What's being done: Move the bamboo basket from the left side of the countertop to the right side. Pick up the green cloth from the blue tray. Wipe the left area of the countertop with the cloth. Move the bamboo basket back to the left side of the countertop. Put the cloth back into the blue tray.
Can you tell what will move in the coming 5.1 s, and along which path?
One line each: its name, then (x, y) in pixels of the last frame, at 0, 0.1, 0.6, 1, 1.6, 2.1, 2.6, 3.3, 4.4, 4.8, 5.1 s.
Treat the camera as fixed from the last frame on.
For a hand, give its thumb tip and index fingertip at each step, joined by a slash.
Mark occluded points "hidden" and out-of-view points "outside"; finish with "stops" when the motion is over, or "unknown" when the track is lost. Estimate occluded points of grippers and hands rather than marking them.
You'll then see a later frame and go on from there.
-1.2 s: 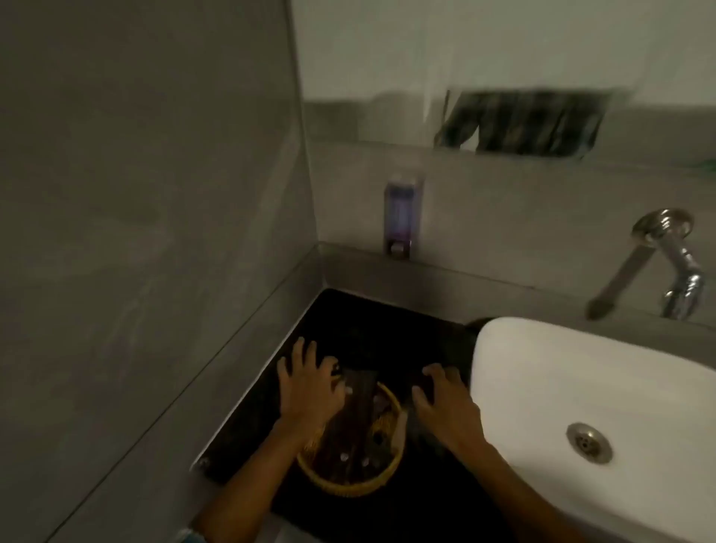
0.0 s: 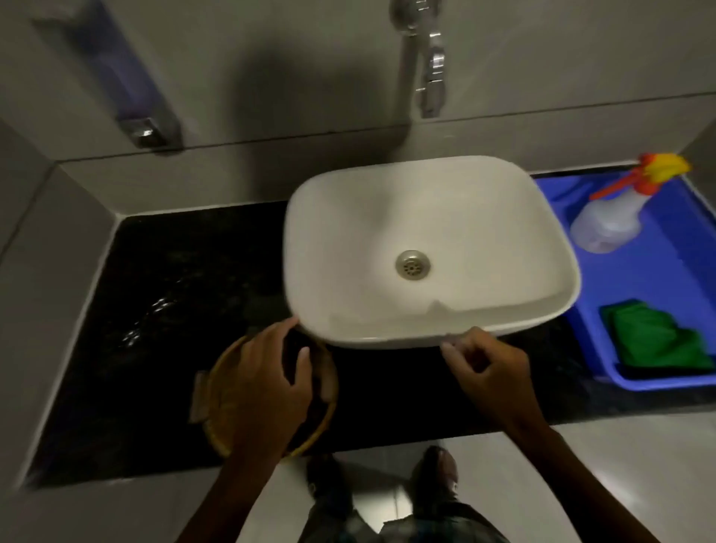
round bamboo basket: (268, 392) (268, 392) (268, 392) (268, 392) (268, 392) (268, 392) (268, 392) (268, 392) (156, 390) (153, 374) (153, 374)
green cloth: (652, 338) (652, 338) (619, 322) (625, 293) (4, 435) (34, 405) (132, 276) (152, 258) (147, 274) (147, 274) (163, 269)
left hand: (299, 350)/(289, 322) (341, 344)/(336, 314) (594, 361)/(608, 330) (574, 333)/(553, 289) (25, 431)/outside (108, 393)/(84, 372) (177, 289)/(166, 264) (188, 281)/(186, 258) (79, 398)/(56, 358) (103, 298)/(94, 278) (164, 261)/(151, 258)
right hand: (443, 347)/(463, 364) (479, 326)/(499, 340) (614, 338)/(641, 323) (610, 285)/(599, 271) (61, 436)/(83, 403) (213, 294)/(245, 266) (216, 274)/(246, 252) (221, 269)/(248, 252) (196, 393)/(169, 368) (154, 344)/(150, 339) (191, 333)/(185, 313)

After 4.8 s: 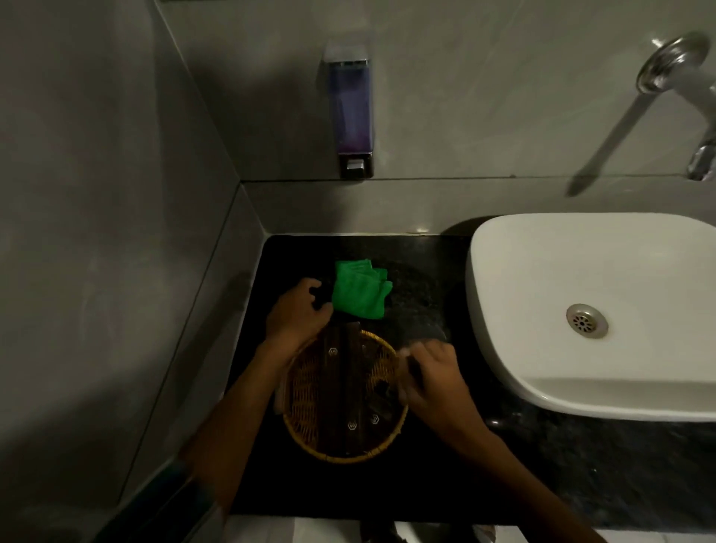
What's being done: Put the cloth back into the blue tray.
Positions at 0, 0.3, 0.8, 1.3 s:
green cloth: (361, 289) (368, 287) (663, 291) outside
left hand: (328, 308)/(314, 287) (366, 279)/(345, 273) (638, 273)/(623, 266) outside
right hand: (402, 368)/(400, 362) (467, 368)/(465, 347) (696, 289)/(683, 270) outside

